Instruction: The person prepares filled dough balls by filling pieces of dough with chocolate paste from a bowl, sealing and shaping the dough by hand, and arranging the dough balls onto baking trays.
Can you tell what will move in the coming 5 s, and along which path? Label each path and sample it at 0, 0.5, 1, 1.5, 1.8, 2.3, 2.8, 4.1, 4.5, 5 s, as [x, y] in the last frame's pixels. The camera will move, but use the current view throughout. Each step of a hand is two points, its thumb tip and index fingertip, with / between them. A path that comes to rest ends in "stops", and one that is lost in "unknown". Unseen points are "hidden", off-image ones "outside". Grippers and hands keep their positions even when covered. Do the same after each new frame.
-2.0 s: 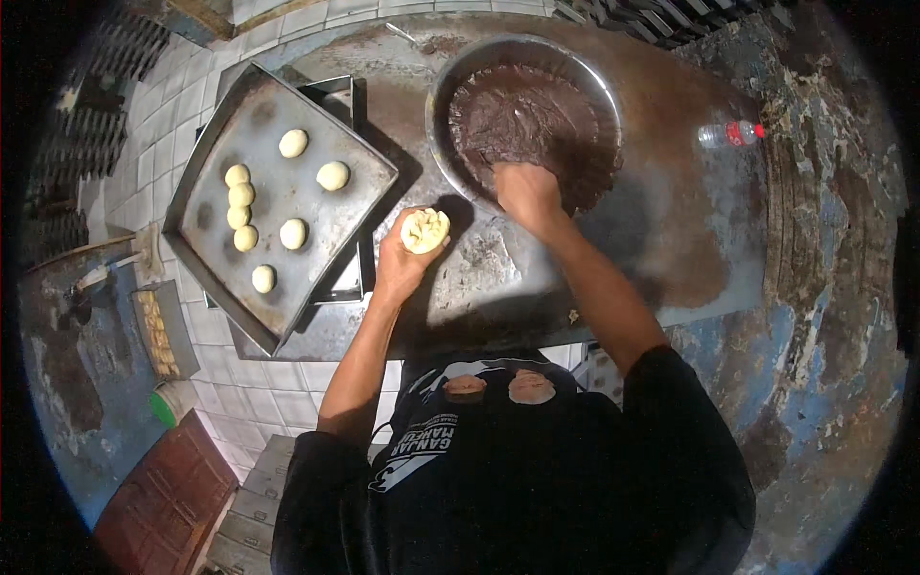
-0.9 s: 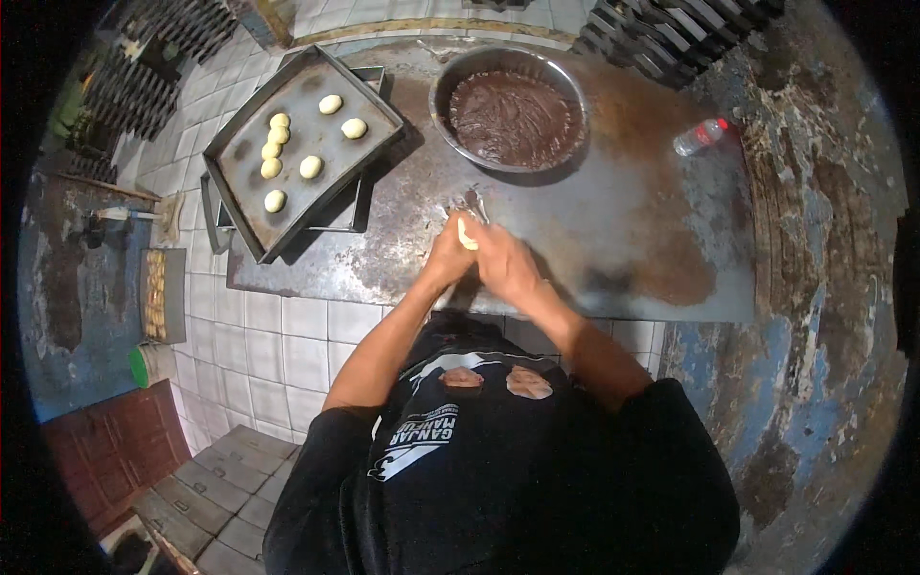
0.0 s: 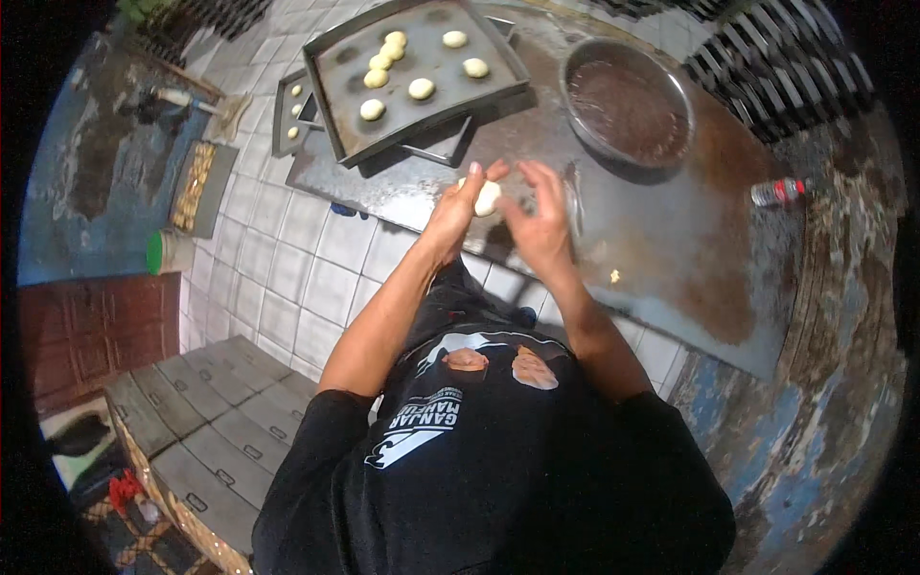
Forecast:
metal spoon: [572, 194] [572, 194] [572, 194] [572, 194] [572, 194] [572, 194] [571, 185] [594, 197] stops
pale dough ball: [484, 197] [415, 38] [435, 24] [433, 16] stops
pale dough ball: [395, 39] [395, 39] [395, 39] [432, 8] [455, 73] [557, 240] [528, 175] [558, 204] [554, 239] [494, 270]
left hand: [480, 168]/[505, 173] [377, 84]/[375, 77] [366, 89]/[363, 71] [415, 64]/[406, 53] [449, 61]/[468, 75] [530, 203]/[538, 223] [543, 203]/[538, 160] [564, 217]/[564, 183] [581, 237]/[580, 233] [518, 272]/[522, 251]
right hand: [497, 194]/[510, 166] [417, 31]/[427, 28] [422, 13]/[432, 5] [433, 12]/[443, 11] [455, 75]/[473, 61] [570, 226]/[569, 214] [564, 204]/[570, 204] [578, 201]/[584, 180] [580, 250]/[587, 229] [519, 275]/[525, 230]

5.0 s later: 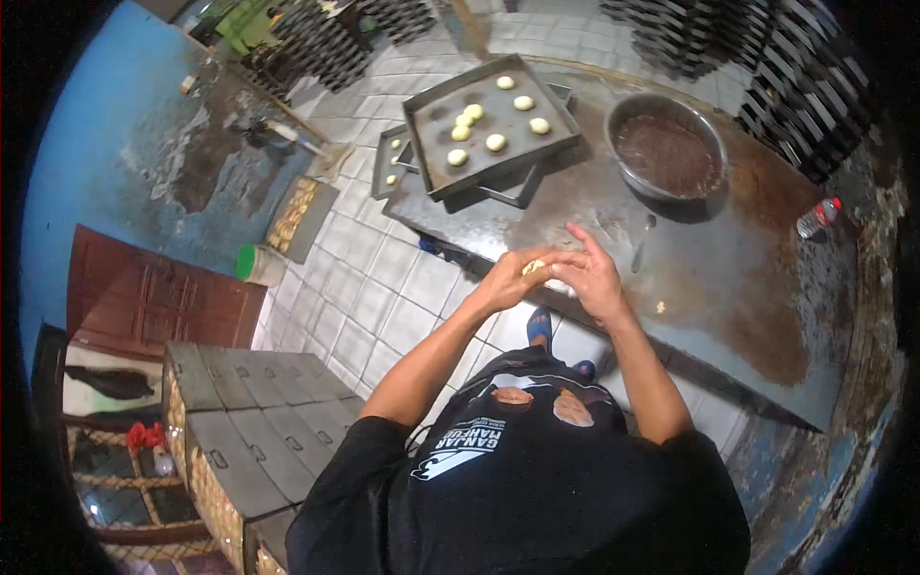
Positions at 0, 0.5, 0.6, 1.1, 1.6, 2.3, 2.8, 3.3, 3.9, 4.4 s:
metal spoon: [643, 241] [643, 241] [643, 241] [643, 241] [643, 241] [643, 241] [643, 241] [647, 233] [626, 157] [609, 147]
pale dough ball: [533, 267] [495, 241] [499, 228] [442, 141] [476, 97] stops
pale dough ball: [473, 111] [473, 111] [473, 111] [473, 111] [473, 111] [493, 102] [580, 248] [580, 236] [584, 149] [593, 134]
left hand: [554, 274]/[561, 261] [517, 249]/[522, 235] [497, 212]/[517, 215] [445, 135]/[452, 138] [400, 173]/[399, 164] [493, 117]/[502, 119] [582, 215]/[588, 228] [588, 258]/[593, 233] [592, 168]/[588, 144] [601, 149]/[591, 135]
right hand: [552, 269]/[560, 237] [506, 225]/[508, 196] [498, 209]/[508, 178] [454, 130]/[451, 138] [472, 106]/[474, 93] [503, 111]/[511, 102] [588, 245]/[589, 237] [636, 255]/[639, 255] [631, 169]/[632, 173] [614, 165]/[615, 156]

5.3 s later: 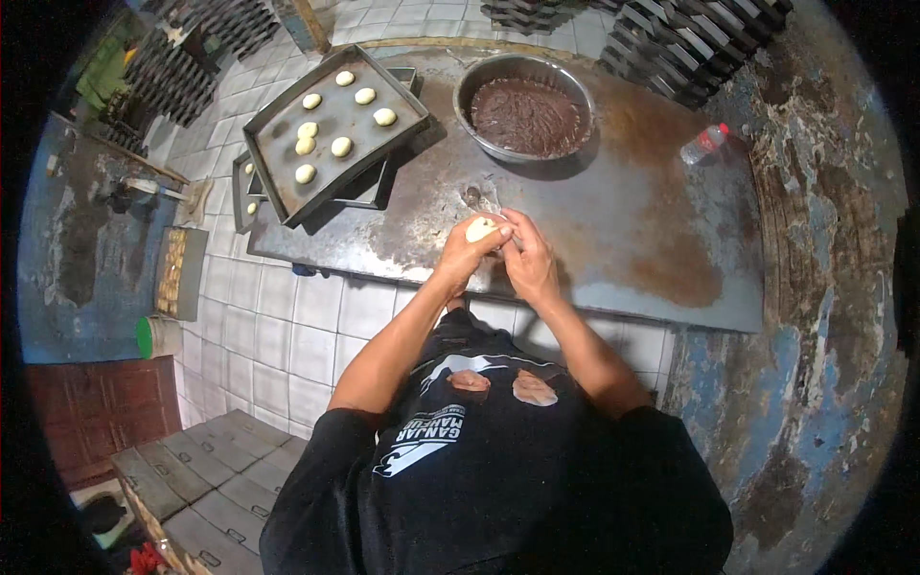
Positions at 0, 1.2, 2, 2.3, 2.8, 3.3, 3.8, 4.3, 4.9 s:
pale dough ball: [480, 229] [269, 176] [276, 132] stops
pale dough ball: [308, 131] [308, 131] [308, 131] [318, 119] [397, 189] [434, 284] [420, 171] [430, 128] [426, 158]
left hand: [504, 231]/[502, 223] [269, 162]/[288, 150] [266, 199]/[266, 191] [326, 161]/[320, 145] [397, 168]/[410, 183] [454, 288]/[456, 273] [434, 197]/[431, 174] [443, 150]/[439, 130] [442, 173]/[439, 159]
right hand: [505, 234]/[509, 209] [279, 174]/[289, 174] [287, 124]/[291, 122] [335, 113]/[341, 109] [411, 195]/[414, 187] [447, 271]/[446, 262] [480, 221]/[484, 220] [492, 136]/[488, 143] [483, 207]/[485, 194]

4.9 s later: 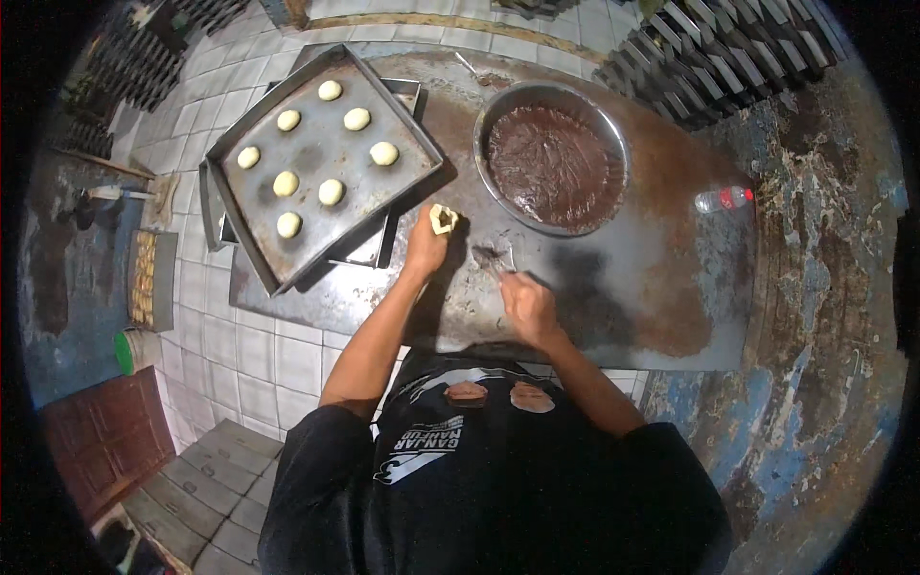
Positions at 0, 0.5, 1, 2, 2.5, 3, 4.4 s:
metal spoon: [492, 266] [502, 264] [502, 264] [502, 264] [502, 264] [502, 264] [511, 190]
pale dough ball: [443, 218] [506, 324] [440, 370] [315, 152] stops
pale dough ball: [285, 183] [285, 183] [285, 183] [285, 183] [296, 193] [456, 326] [460, 195]
left hand: [457, 230]/[454, 212] [526, 329]/[517, 309] [464, 346]/[462, 318] [259, 284]/[257, 270] [281, 249]/[283, 239] [439, 301]/[455, 314] [475, 210]/[468, 185]
right hand: [505, 283]/[508, 267] [535, 336]/[538, 311] [459, 360]/[453, 334] [314, 154]/[311, 136] [304, 193]/[307, 182] [455, 332]/[456, 318] [525, 201]/[524, 211]

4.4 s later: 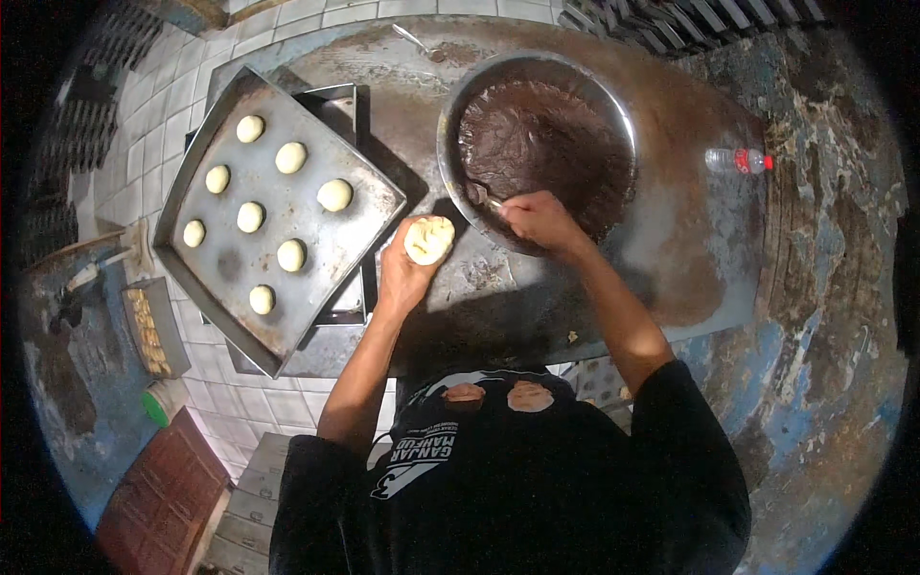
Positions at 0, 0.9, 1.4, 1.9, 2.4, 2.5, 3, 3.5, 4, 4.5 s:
metal spoon: [487, 198] [501, 286] stops
pale dough ball: [428, 239] [500, 362] [537, 400] [480, 428] [342, 396] [313, 381] [235, 246] [224, 266] stops
left hand: [451, 249]/[434, 219] [521, 350]/[507, 328] [563, 412]/[554, 380] [500, 426]/[483, 392] [311, 400]/[319, 357] [276, 381]/[284, 344] [248, 389]/[243, 378] [262, 364]/[254, 351] [260, 344]/[258, 337] [273, 329]/[284, 324]
right hand: [507, 213]/[508, 224] [523, 367]/[509, 350] [557, 386]/[555, 369] [502, 434]/[483, 410] [331, 394]/[323, 382] [286, 367]/[286, 369] [231, 265]/[218, 245] [238, 303]/[220, 278] [256, 252]/[261, 211] [306, 169]/[320, 130]

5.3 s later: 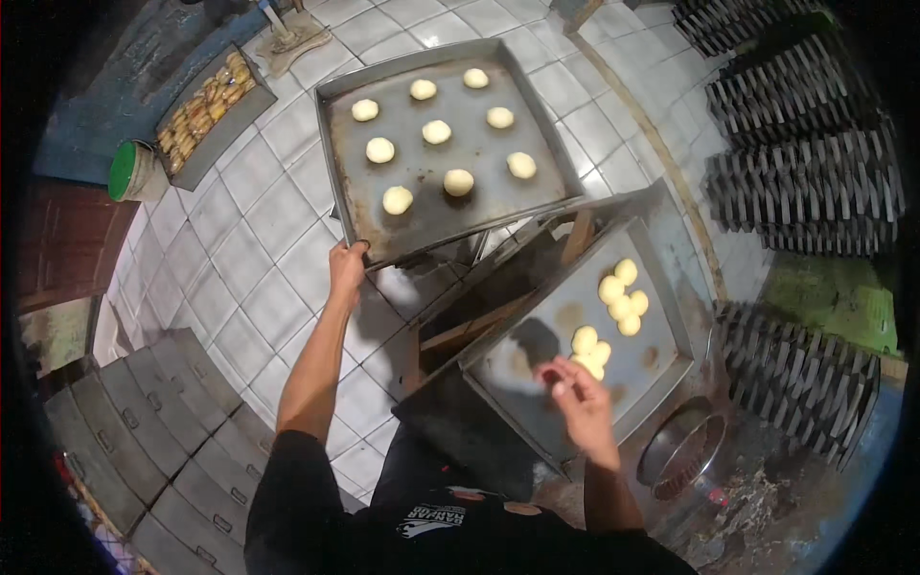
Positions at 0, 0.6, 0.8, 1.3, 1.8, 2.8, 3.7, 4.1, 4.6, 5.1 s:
square metal baking tray: [440, 147] [447, 179] stops
metal spoon: [614, 494] [614, 494] [614, 494] [614, 494] [614, 494] [614, 494] [653, 474] [619, 499] [629, 505] [629, 505]
pale dough ball: [594, 371] [594, 371] [587, 373] [566, 501] [563, 523] [578, 489] [634, 464] [618, 459] [603, 523] [601, 557]
left hand: [365, 249]/[369, 245] [375, 237]/[362, 226] [443, 290]/[445, 276] [581, 501]/[577, 500] [558, 530]/[560, 517] [584, 507]/[596, 486] [642, 477]/[648, 462] [621, 476]/[630, 465] [606, 541]/[612, 527] outside/[621, 562]
right hand: [559, 388]/[558, 360] [602, 387]/[596, 389] [592, 376]/[591, 377] [572, 514]/[584, 504] [571, 543]/[577, 536] [610, 496]/[610, 492] [653, 493]/[649, 488] [616, 513]/[624, 504] [615, 555]/[638, 548] [616, 567]/[630, 545]

